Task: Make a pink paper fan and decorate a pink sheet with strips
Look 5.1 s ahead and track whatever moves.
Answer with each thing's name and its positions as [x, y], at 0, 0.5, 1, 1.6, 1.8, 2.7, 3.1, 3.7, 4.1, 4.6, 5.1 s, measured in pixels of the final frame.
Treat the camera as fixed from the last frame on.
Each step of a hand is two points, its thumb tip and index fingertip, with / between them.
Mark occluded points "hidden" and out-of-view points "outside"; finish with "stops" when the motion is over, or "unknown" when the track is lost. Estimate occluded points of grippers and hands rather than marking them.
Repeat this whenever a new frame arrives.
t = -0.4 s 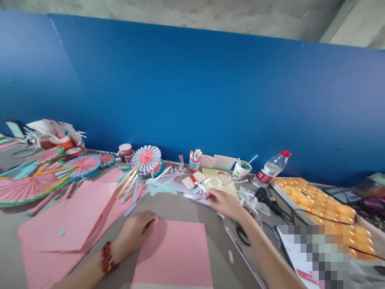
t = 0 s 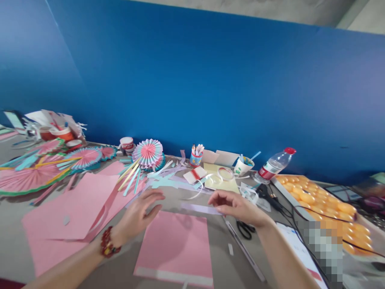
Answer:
lavender paper strip: [202, 209] [189, 205] [179, 215] stops
left hand: [160, 204]/[166, 200] [181, 201]/[176, 204] [160, 208]/[160, 209] [154, 208]/[152, 210] [152, 208]/[153, 211] [152, 208]/[154, 210] [150, 209]/[153, 210] stops
right hand: [217, 208]/[211, 205] [200, 206]/[197, 202] [200, 216]/[198, 216] [200, 220]/[199, 222] [200, 223]/[198, 224] [205, 220]/[199, 221] stops

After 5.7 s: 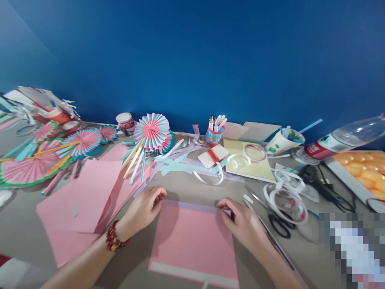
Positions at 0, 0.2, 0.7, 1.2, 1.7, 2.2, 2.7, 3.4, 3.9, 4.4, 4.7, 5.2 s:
lavender paper strip: [193, 206] [193, 207] [194, 207] [195, 208] [195, 207] [195, 207] [195, 208] [198, 211] [194, 217] stops
left hand: [159, 200]/[165, 198] [159, 200]/[164, 198] [159, 201]/[165, 199] [160, 201]/[165, 199] [159, 201]/[166, 199] [160, 201]/[166, 199] [160, 201]/[166, 199] [159, 201]/[166, 199] [164, 202]/[172, 194] [187, 246]/[194, 205] [199, 254]/[207, 208] [168, 228]/[168, 194]
right hand: [224, 211]/[220, 211] [224, 211]/[220, 210] [225, 212]/[220, 211] [224, 211]/[220, 211] [224, 211]/[219, 210] [225, 211]/[220, 210] [224, 211]/[220, 211] [238, 209]/[233, 208] [231, 213]/[225, 214] [227, 214]/[220, 212] [215, 221]/[208, 208] [225, 232]/[225, 210]

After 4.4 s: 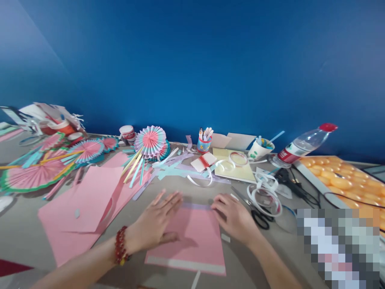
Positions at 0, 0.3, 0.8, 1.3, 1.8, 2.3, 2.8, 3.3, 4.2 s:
lavender paper strip: [214, 179] [214, 179] [214, 179] [206, 177] [234, 181] [199, 207] [190, 230] [186, 230] [215, 185]
curled white paper ribbon: [200, 181] [200, 181] [200, 181] [200, 181] [214, 172] [185, 180] [201, 193] stops
left hand: [181, 239]/[187, 202] [192, 246]/[199, 205] [164, 226]/[164, 195] [161, 221]/[163, 199] [156, 212]/[162, 198] [190, 210]/[193, 197] [186, 208]/[186, 212] [180, 226]/[183, 224] [162, 217]/[166, 213]
right hand: [216, 210]/[211, 210] [206, 218]/[200, 207] [216, 229]/[215, 208] [214, 182]/[211, 182] [231, 168]/[231, 171] [201, 198]/[202, 200] [202, 202]/[196, 208] [198, 228]/[191, 226] [214, 185]/[214, 184]

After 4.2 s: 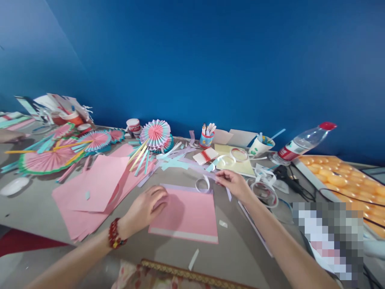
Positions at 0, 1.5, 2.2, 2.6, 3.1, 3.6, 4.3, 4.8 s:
pink paper sheet with taped edges: [185, 213] [189, 206] [195, 208] stops
white tape backing strip: [183, 235] [183, 235] [220, 236] [223, 232] [226, 231] [192, 233] [192, 232] [189, 221]
left hand: [165, 202]/[169, 199] [153, 213]/[154, 203] [168, 225]/[166, 234] [170, 228]/[170, 238] [173, 229]/[171, 242] [172, 231]/[173, 241] [173, 231]/[174, 240] [163, 229]/[164, 238]
right hand: [215, 176]/[214, 176] [184, 227]/[181, 223] [173, 230]/[171, 232] [177, 230]/[176, 233] [181, 229]/[178, 235] [183, 231]/[178, 236] [183, 231]/[179, 237] [200, 217]/[197, 222]

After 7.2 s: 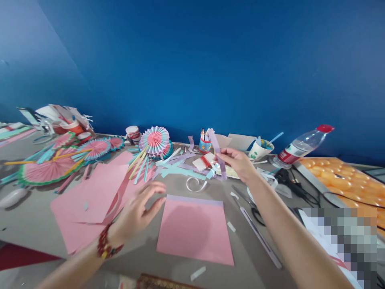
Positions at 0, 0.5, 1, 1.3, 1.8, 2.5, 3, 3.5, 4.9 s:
lavender paper strip: [218, 153] [185, 157] [181, 168] [186, 194] [189, 232] [187, 243] [187, 247] [187, 249] [187, 250]
left hand: [160, 199]/[164, 195] [169, 141]/[167, 143] [177, 160]/[177, 163] [175, 184]/[176, 185] [173, 225]/[169, 228] [166, 235]/[165, 239] [164, 236]/[164, 240] [164, 239]/[164, 241] [165, 239]/[164, 242]
right hand: [217, 154]/[217, 157] [205, 164]/[200, 163] [196, 172]/[189, 163] [194, 197]/[197, 199] [207, 231]/[208, 234] [204, 242]/[208, 245] [203, 244]/[207, 246] [203, 246]/[206, 248] [203, 249]/[207, 248]

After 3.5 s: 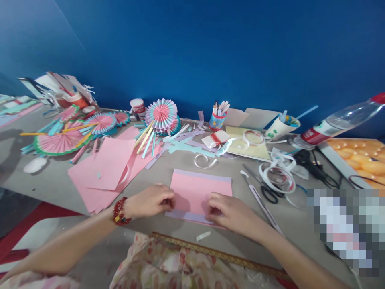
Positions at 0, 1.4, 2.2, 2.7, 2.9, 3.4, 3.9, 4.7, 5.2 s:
lavender paper strip: [194, 217] [194, 218] [195, 219] [195, 219] [195, 219] [195, 219] [206, 221] stops
left hand: [172, 207]/[172, 209] [173, 207]/[172, 209] [174, 209]/[171, 210] [174, 208]/[171, 209] [174, 207]/[172, 210] [170, 208]/[169, 204] [188, 224]/[193, 223] [190, 240]/[200, 228] [189, 238]/[201, 228]
right hand: [209, 216]/[212, 217] [209, 218]/[212, 218] [207, 219]/[212, 217] [208, 218]/[211, 217] [208, 219]/[211, 217] [209, 219]/[211, 216] [210, 219]/[211, 218] [232, 222]/[229, 221] [235, 222]/[230, 223]

